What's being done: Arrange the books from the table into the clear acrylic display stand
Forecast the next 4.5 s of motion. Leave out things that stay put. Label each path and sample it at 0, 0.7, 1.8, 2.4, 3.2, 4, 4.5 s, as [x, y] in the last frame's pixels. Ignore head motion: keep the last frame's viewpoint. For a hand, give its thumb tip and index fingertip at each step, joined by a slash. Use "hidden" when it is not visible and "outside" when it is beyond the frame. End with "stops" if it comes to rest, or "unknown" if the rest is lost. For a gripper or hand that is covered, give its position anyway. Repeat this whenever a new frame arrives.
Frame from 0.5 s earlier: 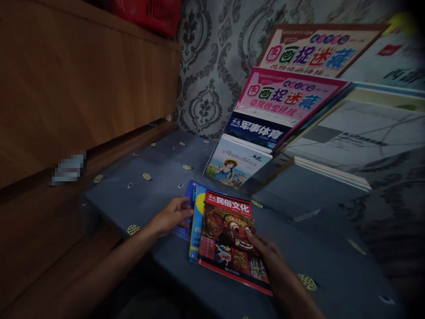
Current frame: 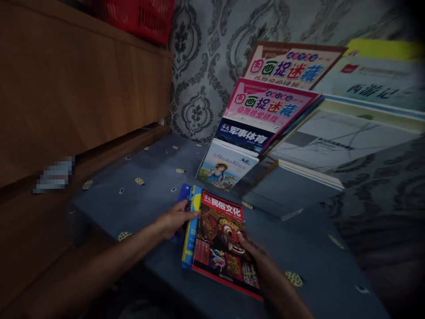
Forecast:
red folk culture book: [224, 244] [220, 232] [394, 201] outside [366, 134] [330, 146] [324, 148]
blue book with yellow heart: [192, 226] [269, 201] stops
left hand: [202, 213]/[197, 209] [211, 204]/[210, 206] [354, 123]/[365, 125] [325, 104]/[360, 99] [374, 98]/[414, 81] [331, 105]/[343, 110] [324, 46]/[334, 52]
right hand: [232, 234]/[224, 231] [241, 231]/[228, 223] outside outside outside [387, 138]/[363, 141] [361, 153]/[349, 160]

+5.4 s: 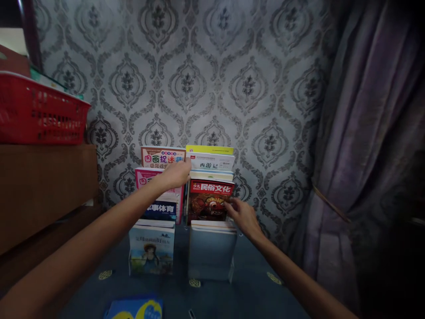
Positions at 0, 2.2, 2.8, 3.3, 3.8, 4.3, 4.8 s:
right hand: [225, 203]/[223, 204] [222, 205]/[224, 191] [223, 210]/[222, 198] [225, 208]/[223, 199] [225, 209]/[224, 200] [233, 195]/[229, 188] [245, 196]/[239, 188]

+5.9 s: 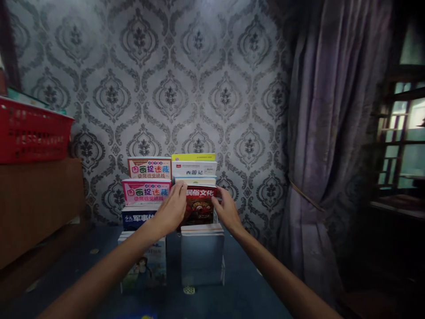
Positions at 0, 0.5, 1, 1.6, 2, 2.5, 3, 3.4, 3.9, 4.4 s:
left hand: [182, 202]/[189, 186] [186, 195]/[194, 182] [185, 195]/[195, 185] [184, 219]/[186, 196] [187, 213]/[177, 191] [185, 214]/[175, 194] [185, 215]/[183, 194] [172, 161]/[176, 153] [172, 161]/[174, 157] [174, 161]/[177, 153]
right hand: [213, 197]/[211, 187] [214, 203]/[212, 189] [216, 195]/[213, 185] [216, 193]/[214, 185] [213, 190]/[212, 183] [214, 186]/[213, 181] [205, 181]/[201, 180] [205, 170]/[202, 170] [199, 176]/[202, 182] [196, 177]/[206, 181]

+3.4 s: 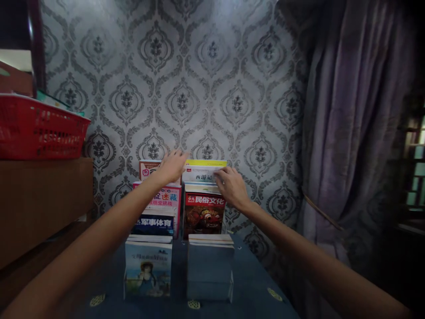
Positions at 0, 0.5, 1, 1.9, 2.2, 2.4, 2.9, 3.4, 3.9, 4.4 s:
red folk culture book: [204, 214] [204, 214] [204, 214] [210, 213] [211, 215] [213, 216] [220, 207] [204, 215] stops
light blue fairy tale book: hidden [202, 185] [202, 185] [200, 184] [210, 176] [213, 165] [215, 154] [207, 166] [205, 169] [208, 163]
left hand: [183, 166]/[187, 157] [182, 166]/[184, 161] [185, 166]/[188, 158] [195, 200]/[199, 189] [194, 202]/[200, 188] [196, 204]/[200, 190] [203, 204]/[202, 191] [183, 168]/[188, 158] [196, 176]/[197, 171] [194, 167]/[194, 163]
right hand: [216, 176]/[213, 177] [209, 182]/[211, 189] [207, 183]/[216, 188] [202, 185]/[212, 188] [210, 165]/[222, 169] [222, 144]/[229, 152] [231, 133]/[238, 138] [212, 153]/[222, 157] [212, 158]/[216, 152] [204, 204]/[199, 198]

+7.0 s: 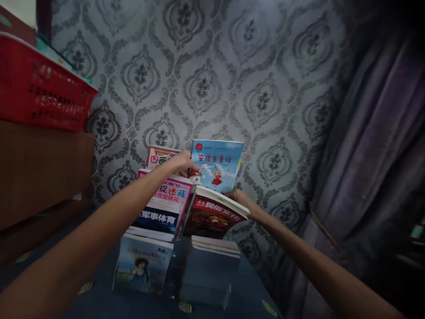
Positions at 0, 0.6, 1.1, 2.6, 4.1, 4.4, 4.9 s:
light blue fairy tale book: [216, 167] [219, 172] [217, 174] [217, 175] [216, 175] [217, 175] [224, 177]
left hand: [200, 170]/[199, 167] [204, 177]/[202, 175] [202, 161]/[201, 160] [204, 161]/[204, 161] [203, 165]/[201, 160] stops
right hand: [220, 207]/[227, 211] [232, 191]/[232, 192] [240, 173]/[239, 163] [239, 167]/[243, 171] [228, 167]/[223, 165] [231, 168]/[230, 164] [245, 162]/[240, 169]

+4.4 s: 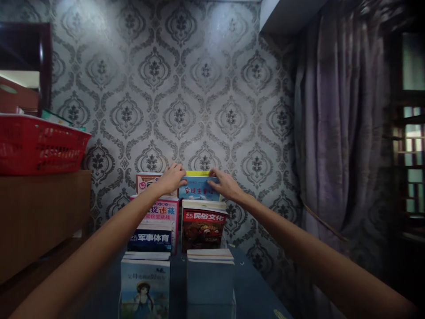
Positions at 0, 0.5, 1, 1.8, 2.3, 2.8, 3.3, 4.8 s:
light blue fairy tale book: [199, 189] [203, 190] [203, 191] [202, 190] [202, 189] [186, 186] hidden hidden
white Journey to the West book: hidden [205, 179] [205, 180] [206, 176] [249, 152] [222, 172] [204, 183] [206, 187]
left hand: [185, 182]/[184, 178] [185, 183]/[186, 180] [186, 184]/[187, 181] [186, 182]/[187, 178] [185, 180]/[186, 178] [182, 176]/[188, 175] [183, 185]/[194, 173] [191, 189]/[193, 185]
right hand: [209, 181]/[208, 178] [218, 174]/[216, 180] [218, 179]/[215, 182] [217, 184]/[214, 186] [277, 146]/[272, 147] [243, 163]/[239, 165] [219, 179]/[218, 181] [214, 214]/[211, 206]

